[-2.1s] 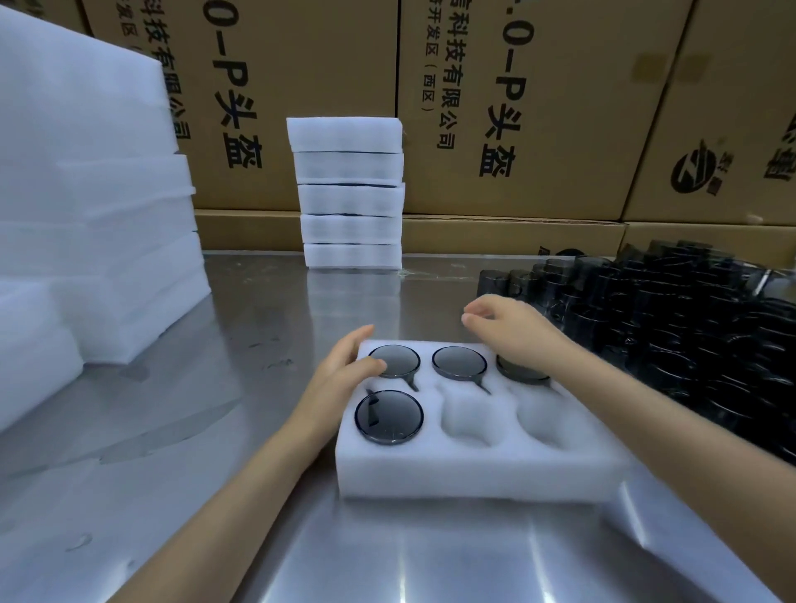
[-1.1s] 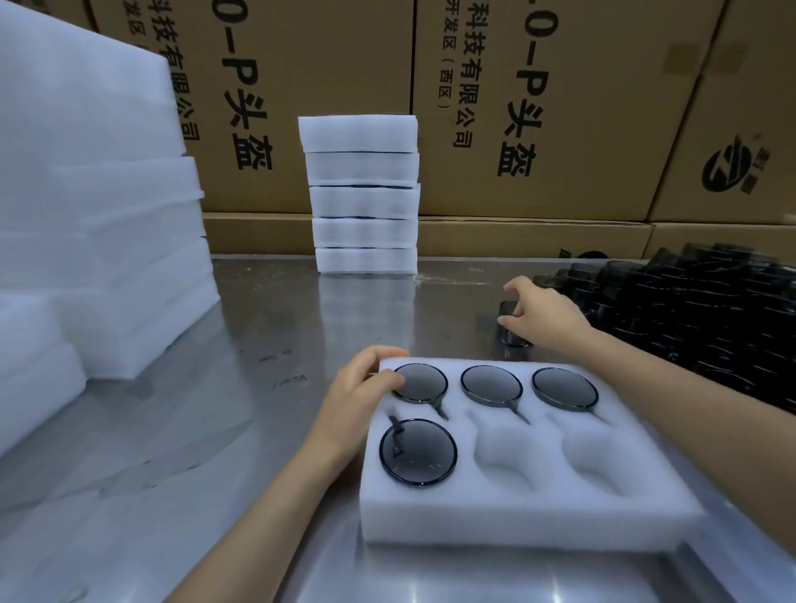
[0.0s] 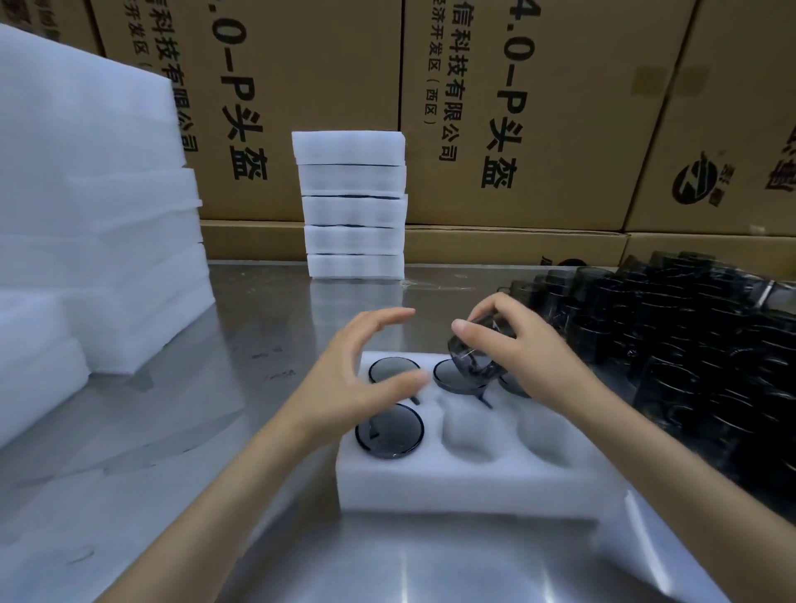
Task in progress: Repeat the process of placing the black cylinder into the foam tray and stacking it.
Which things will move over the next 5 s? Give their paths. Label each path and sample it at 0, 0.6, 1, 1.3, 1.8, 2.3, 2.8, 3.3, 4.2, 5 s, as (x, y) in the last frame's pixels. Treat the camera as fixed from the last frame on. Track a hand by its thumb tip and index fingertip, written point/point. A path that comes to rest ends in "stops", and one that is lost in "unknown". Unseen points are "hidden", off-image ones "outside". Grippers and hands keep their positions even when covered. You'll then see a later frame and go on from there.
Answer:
smoky black glass cup: (480, 348) (462, 347) (475, 400) (473, 418) (479, 425) (465, 435) (474, 436) (474, 436) (474, 436) hidden
smoky black glass cup: hidden hidden hidden hidden hidden hidden hidden (663, 321) (567, 416) (563, 425)
left hand: (427, 374)/(421, 309) (445, 365)/(433, 340) (409, 343)/(425, 340) (415, 346)/(432, 346) (456, 452)/(467, 412) (450, 479)/(460, 453) (403, 412)/(423, 399) (397, 409)/(417, 401) (402, 409)/(420, 402) (522, 508)/(530, 422)
right hand: (454, 317)/(470, 328) (464, 355)/(462, 313) (443, 428)/(467, 371) (442, 452)/(469, 394) (484, 432)/(464, 376) (488, 457)/(469, 414) (590, 303)/(583, 278) (647, 321)/(654, 318) (526, 436)/(527, 386) (568, 452)/(548, 373)

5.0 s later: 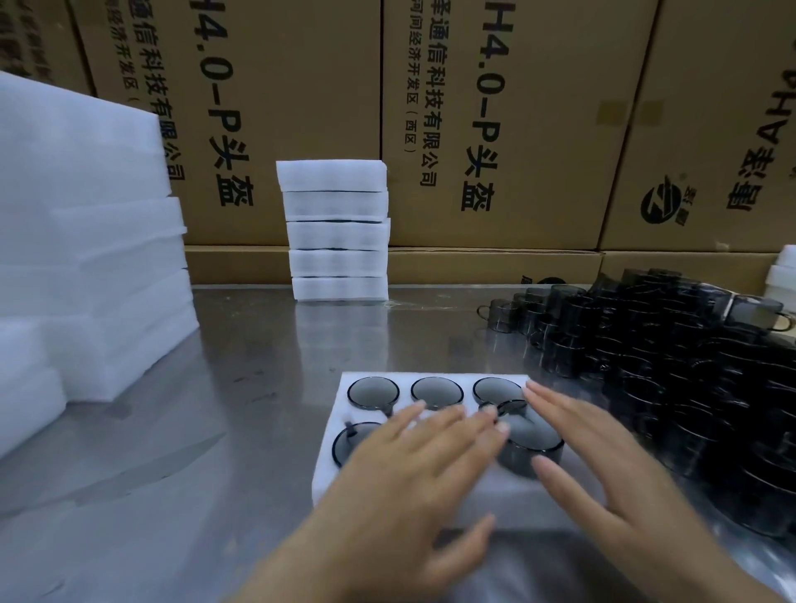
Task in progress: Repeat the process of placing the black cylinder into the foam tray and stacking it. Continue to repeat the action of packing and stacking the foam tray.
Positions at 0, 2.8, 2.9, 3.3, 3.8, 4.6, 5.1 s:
white foam tray: (445, 458) hidden hidden hidden hidden (333, 144) (333, 144)

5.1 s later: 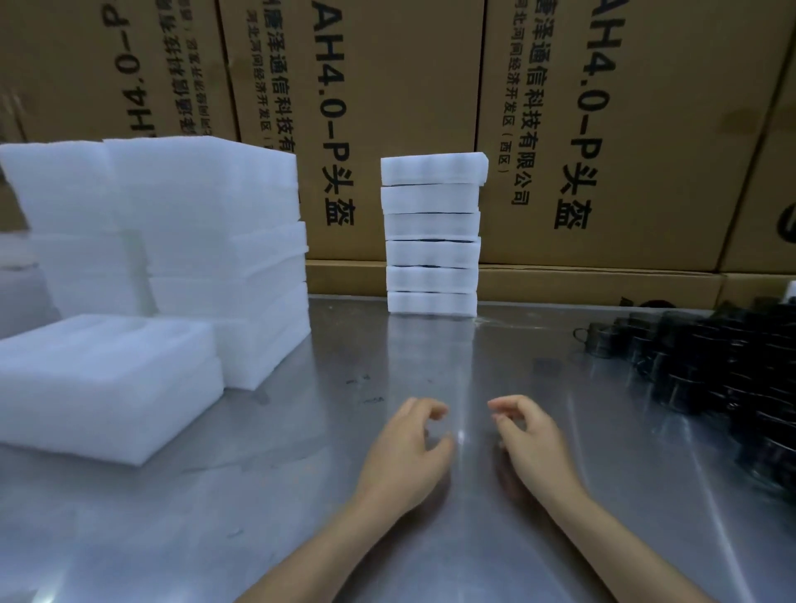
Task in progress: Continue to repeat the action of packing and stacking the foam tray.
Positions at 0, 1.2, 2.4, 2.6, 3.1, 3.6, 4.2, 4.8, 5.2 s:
white foam tray: (99, 361) (168, 367) (540, 436) (527, 438) (538, 442) (546, 440) (548, 442) (558, 443) (558, 443)
smoky black glass cup: hidden hidden hidden hidden hidden (701, 331) (488, 373) (474, 377) (479, 381)
left hand: (446, 429)/(449, 408) (274, 372)/(272, 340) (450, 419)/(468, 376) (429, 385)/(429, 364) (451, 395)/(447, 366) (451, 400)/(453, 369) (455, 401)/(453, 363) (468, 402)/(476, 373) (462, 400)/(465, 359)
right hand: (498, 417)/(488, 408) (506, 435)/(488, 429) (635, 418)/(614, 419) (642, 412)/(627, 410) (674, 356)/(681, 332) (678, 336)/(695, 331) (461, 351)/(484, 363) (448, 370)/(466, 374) (485, 329)/(480, 344)

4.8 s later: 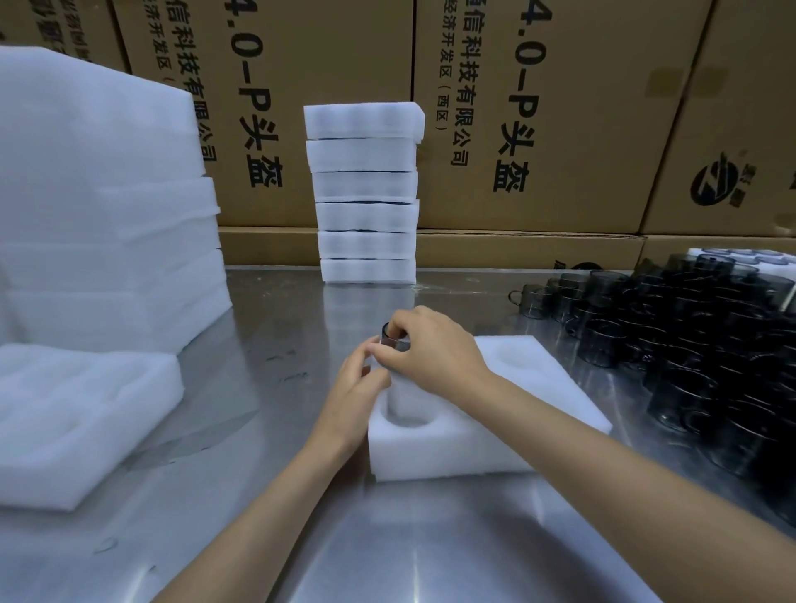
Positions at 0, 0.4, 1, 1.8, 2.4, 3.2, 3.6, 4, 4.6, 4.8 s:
smoky black glass cup: hidden hidden hidden (585, 333) (551, 343) (552, 313) (464, 341) (464, 346) (468, 359) (464, 356)
left hand: (391, 372)/(402, 340) (383, 371)/(388, 326) (376, 374)/(409, 358) (381, 385)/(392, 339) (378, 385)/(395, 342) (376, 384)/(403, 347) (377, 385)/(405, 347) (380, 385)/(408, 348) (438, 395)/(465, 329) (439, 398)/(466, 345)
right hand: (371, 339)/(391, 342) (406, 292)/(404, 309) (427, 363)/(404, 344) (581, 350)/(581, 318) (555, 359)/(563, 320) (546, 321)/(551, 324) (467, 350)/(476, 350) (464, 354)/(479, 360) (481, 346)/(456, 313) (467, 359)/(448, 339)

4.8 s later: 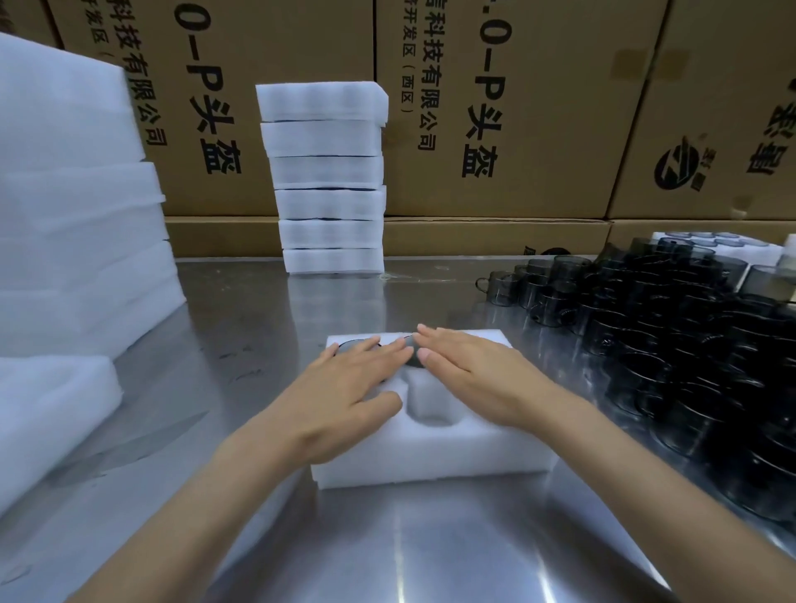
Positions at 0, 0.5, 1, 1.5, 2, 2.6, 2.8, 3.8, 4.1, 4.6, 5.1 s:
smoky black glass cup: hidden hidden hidden (632, 287) (552, 264) (480, 334) (480, 337) (482, 337) (485, 346) (481, 350) (478, 349)
left hand: (389, 394)/(421, 337) (378, 378)/(407, 344) (350, 381)/(380, 361) (350, 383)/(381, 362) (353, 386)/(381, 361) (359, 391)/(382, 360) (358, 393)/(382, 360) (461, 366)/(469, 309) (476, 374)/(480, 328) (461, 385)/(467, 371) (306, 329)/(334, 331)
right hand: (423, 351)/(405, 330) (417, 353)/(409, 330) (612, 283)/(634, 270) (642, 294)/(637, 292) (570, 238)/(561, 257) (477, 324)/(490, 342) (481, 327)/(494, 344) (529, 326)/(496, 304) (525, 342)/(489, 331) (517, 354)/(485, 339) (529, 347)/(517, 320)

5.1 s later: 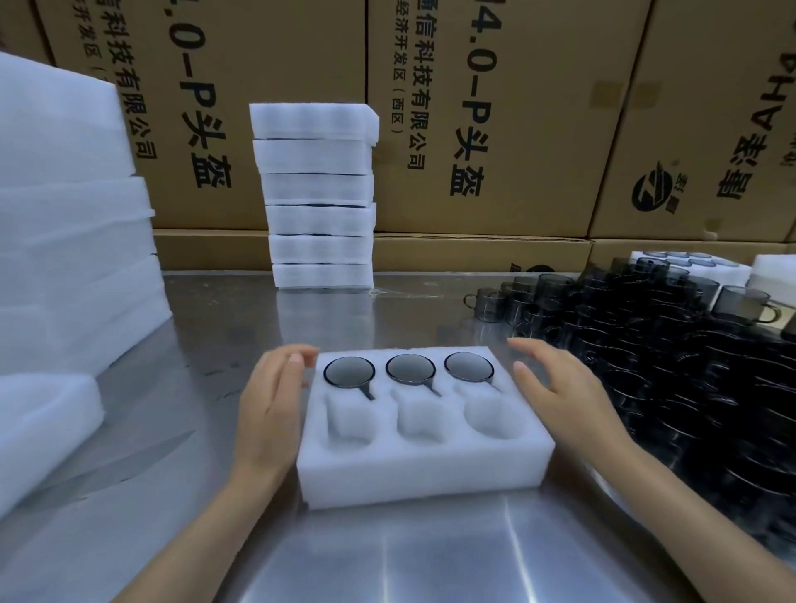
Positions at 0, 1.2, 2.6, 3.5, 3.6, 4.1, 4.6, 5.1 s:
smoky black glass cup: hidden (490, 265) (346, 417) (348, 427) stops
smoky black glass cup: hidden hidden hidden hidden hidden hidden (587, 283) (544, 280)
left hand: (298, 347)/(326, 349) (296, 345)/(328, 352) (308, 357)/(336, 357) (317, 438)/(342, 429) (315, 436)/(341, 432) (320, 378)/(308, 349) (329, 374)/(338, 359) (330, 372)/(337, 362)
right hand: (517, 365)/(504, 338) (506, 268)/(490, 265) (360, 431)/(351, 436) (366, 436)/(360, 420) (365, 434)/(359, 427) (476, 320)/(467, 301) (591, 307)/(600, 300) (551, 272)/(561, 273)

